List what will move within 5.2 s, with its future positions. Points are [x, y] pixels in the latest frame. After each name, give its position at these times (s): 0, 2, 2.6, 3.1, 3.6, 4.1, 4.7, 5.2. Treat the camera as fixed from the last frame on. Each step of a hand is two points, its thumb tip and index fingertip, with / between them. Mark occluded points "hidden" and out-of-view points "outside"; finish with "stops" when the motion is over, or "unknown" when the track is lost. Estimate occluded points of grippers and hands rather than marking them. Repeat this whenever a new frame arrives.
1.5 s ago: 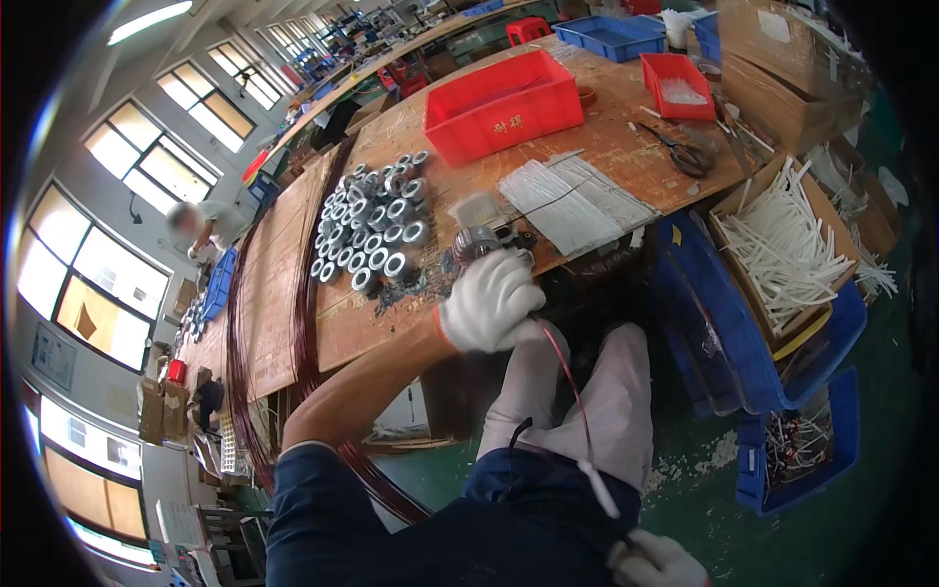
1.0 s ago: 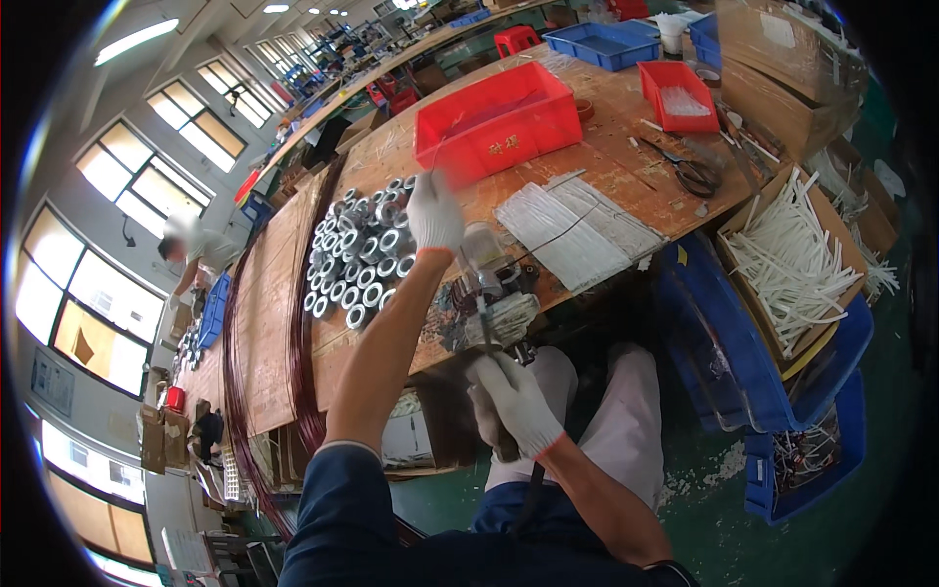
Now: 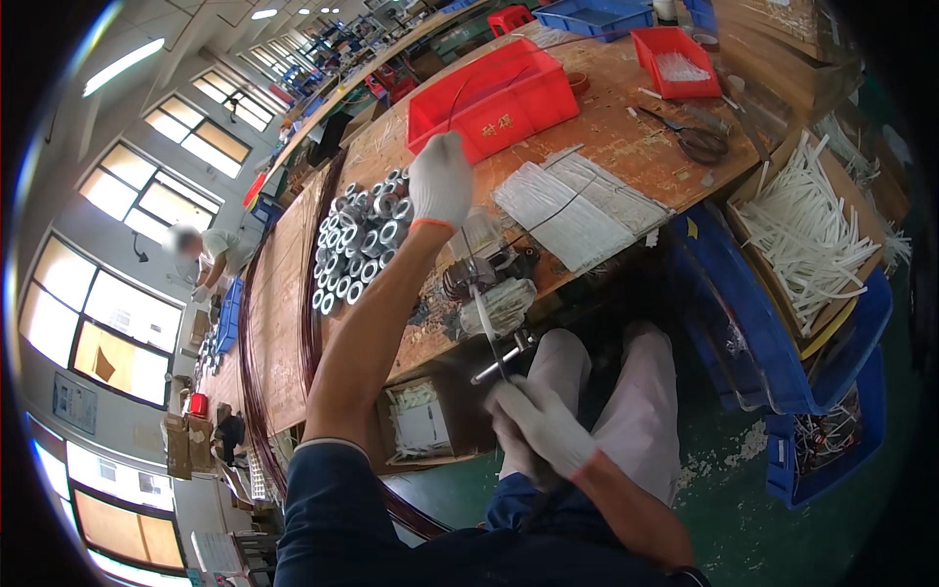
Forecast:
hook tool with white tip and dark handle: [502, 370] [487, 348] [572, 495] [637, 475] [535, 344] [520, 338] [489, 324] [502, 299]
ring core wound with copper wire: [467, 279] [467, 279] [467, 279] [467, 279] [502, 255] [483, 267] [452, 381] [465, 381]
metal vise handle: [499, 362] [499, 362] [499, 362] [499, 362] [516, 353] [513, 362] hidden hidden
left hand: [457, 133]/[454, 145] [476, 157]/[467, 168] [531, 372]/[553, 353] [635, 187]/[623, 191] [523, 278]/[487, 234] [494, 295]/[471, 258] [495, 408]/[475, 365] [516, 398]/[490, 361]
right hand: [495, 391]/[493, 410] [481, 359]/[470, 382] [588, 518]/[572, 543] [641, 487]/[629, 504] [501, 370]/[502, 347] [577, 330]/[571, 321] [451, 394]/[450, 335] [456, 357]/[478, 339]

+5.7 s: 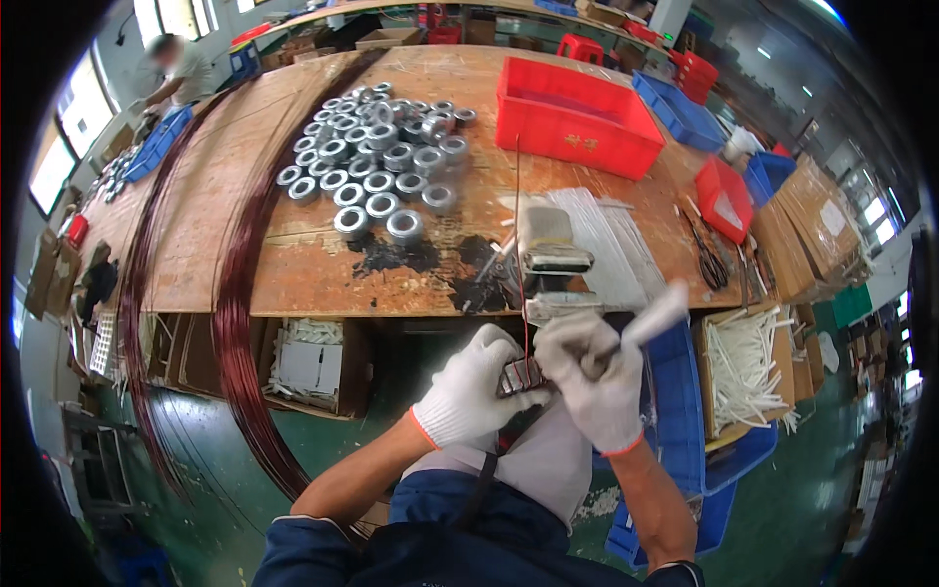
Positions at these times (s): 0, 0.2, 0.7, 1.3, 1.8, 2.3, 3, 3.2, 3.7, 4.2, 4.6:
hook tool with white tip and dark handle: [616, 343] [532, 433] [434, 401] [516, 406] [445, 261] [447, 231] [441, 222] [424, 225] [418, 245] [517, 356] [579, 411]
ring core wound with copper wire: [521, 376] [484, 372] [442, 348] [444, 342] [445, 332] [445, 343] [450, 342] [444, 344] [439, 347] [419, 361] [446, 240]
left hand: [539, 397]/[513, 362] [493, 389]/[486, 362] [441, 322]/[454, 338] [459, 342]/[450, 342] [461, 325]/[459, 326] [463, 334]/[463, 329] [464, 338]/[460, 332] [455, 342]/[453, 335] [457, 330]/[453, 321] [431, 342]/[433, 358] [480, 252]/[466, 255]
right hand: [539, 353]/[547, 348] [492, 386]/[500, 373] [437, 367]/[435, 352] [495, 391]/[497, 377] [441, 269]/[456, 272] [444, 250]/[463, 249] [441, 241]/[455, 216] [430, 247]/[446, 222] [443, 266]/[448, 255] [501, 358]/[508, 346] [558, 423]/[556, 435]

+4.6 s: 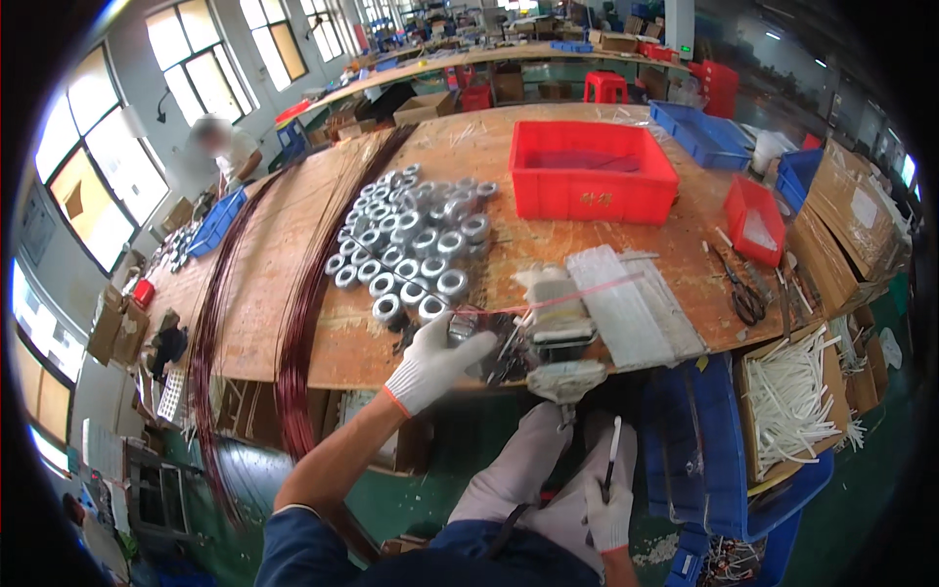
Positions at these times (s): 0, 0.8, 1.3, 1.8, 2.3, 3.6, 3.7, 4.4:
hook tool with white tip and dark handle: [610, 470] [631, 472] [624, 470] [619, 481] [607, 454] [583, 445] [591, 453] [615, 488]
ring core wound with copper wire: [464, 324] [489, 209] [457, 205] stops
bare silver ring core: [387, 310] [387, 310] [388, 311] [444, 326] [572, 341] [552, 347] stops
metal vise handle: [563, 415] [563, 415] [563, 415] [563, 415] [563, 415] [555, 417] [558, 425] [522, 428]
left hand: [485, 337]/[478, 338] [520, 220]/[508, 205] [395, 324]/[384, 310] [464, 321]/[468, 324] [560, 350]/[562, 337] [548, 433]/[547, 420] [560, 438]/[557, 427] [291, 388]/[284, 392]
right hand: [589, 481]/[588, 493] [613, 478]/[608, 482] [607, 481]/[604, 493] [599, 489]/[598, 502] [579, 462]/[576, 454] [551, 461]/[546, 453] [558, 465]/[554, 456] [596, 484]/[590, 484]

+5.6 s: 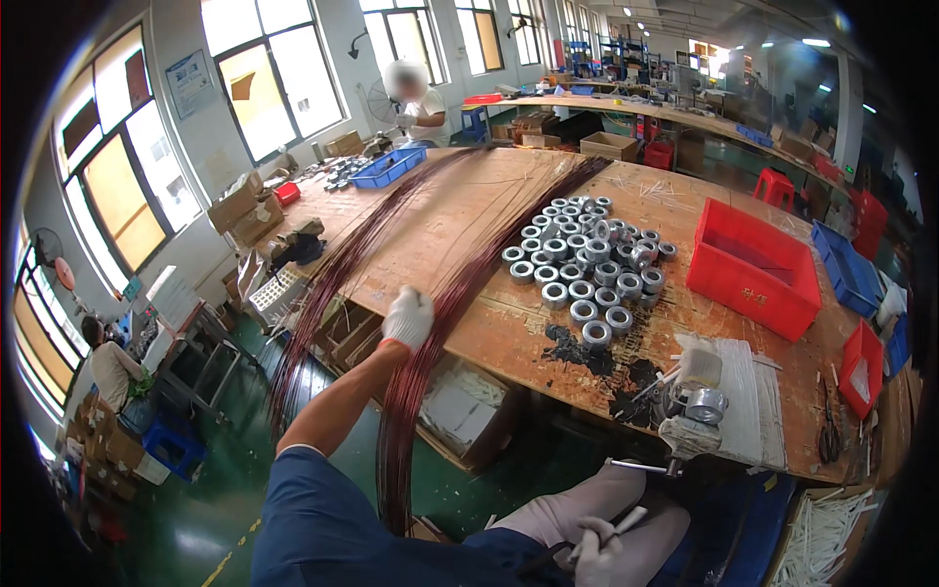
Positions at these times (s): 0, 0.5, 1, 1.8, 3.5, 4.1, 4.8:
hook tool with white tip and dark handle: [605, 540] [579, 515] [737, 443] [692, 345] outside outside outside
long copper wire strand: [418, 293] [701, 216] [696, 265] [676, 298] [677, 509] [683, 576] [673, 568]
left hand: [435, 303]/[429, 306] [684, 173]/[687, 182] [656, 104]/[652, 101] [650, 197]/[655, 205] [672, 81]/[682, 76] [674, 582]/outside [656, 577]/[640, 579]
right hand: [590, 529]/[588, 517] [560, 490]/[552, 483] [732, 430]/[724, 431] [692, 354]/[697, 355] outside outside/[723, 580] outside

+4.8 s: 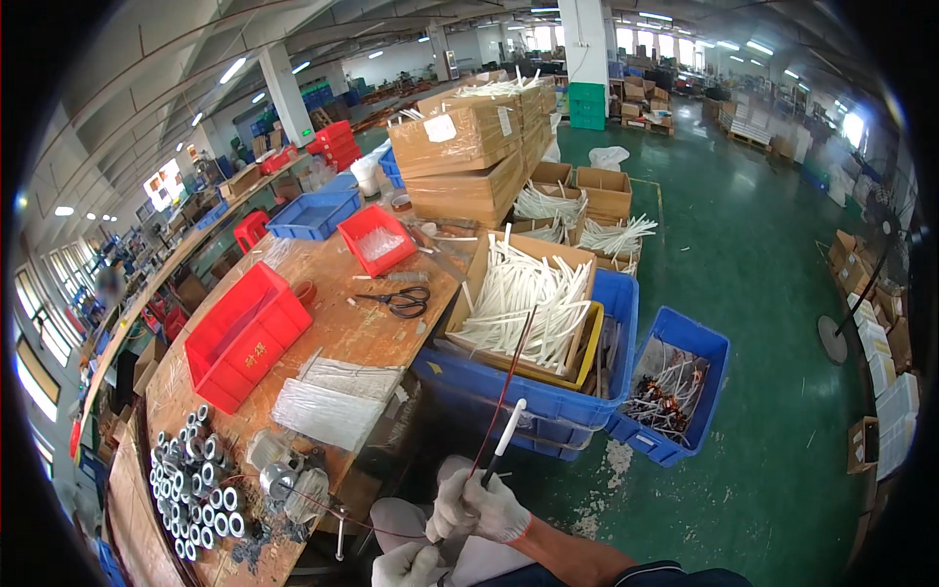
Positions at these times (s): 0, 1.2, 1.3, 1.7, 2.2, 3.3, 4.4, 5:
hook tool with white tip and dark handle: [494, 459] [490, 469] [485, 467] [547, 428] hidden [281, 577] [425, 567] [317, 484]
long copper wire strand: [425, 537] [423, 537] [415, 537] [445, 536] [409, 533] outside [255, 447] [247, 437]
left hand: [438, 549]/[444, 557] [431, 549]/[439, 554] [428, 551]/[430, 552] outside [299, 490]/[269, 481] [305, 454]/[294, 459] [270, 472]/[287, 470] [276, 479]/[280, 474]
right hand: [477, 471]/[458, 513] [473, 464]/[465, 514] [466, 462]/[463, 511] [560, 380]/[542, 398] [712, 523]/[721, 505] [281, 553]/[279, 546] [400, 565]/[413, 581] [331, 509]/[335, 501]

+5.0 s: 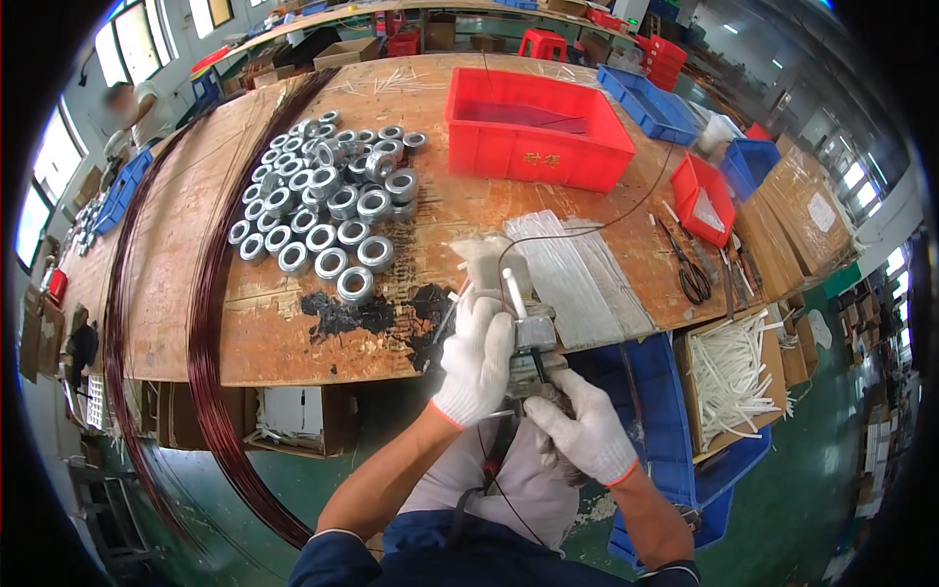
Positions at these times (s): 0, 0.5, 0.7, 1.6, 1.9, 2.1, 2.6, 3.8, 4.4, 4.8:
hook tool with white tip and dark handle: [538, 364] [545, 388] [543, 434] outside outside outside [534, 406] [526, 471] [519, 392] [539, 462]
long copper wire strand: [514, 245] [557, 288] [500, 492] [529, 567] [539, 501] outside [423, 167] [444, 113] [448, 127] [464, 220]
left hand: [500, 317]/[505, 313] [503, 308]/[506, 306] [501, 306]/[506, 300] [569, 371]/[517, 331] [562, 384]/[532, 343] [491, 345]/[507, 274] [447, 165]/[496, 192] [475, 133]/[512, 182] [485, 163]/[509, 194] [458, 181]/[453, 187]
right hand: [533, 405]/[533, 393] [544, 436]/[565, 425] [533, 470]/[557, 457] outside outside outside [526, 430]/[518, 433] [513, 506]/[515, 502] [504, 416]/[506, 417] [526, 507]/[537, 502]

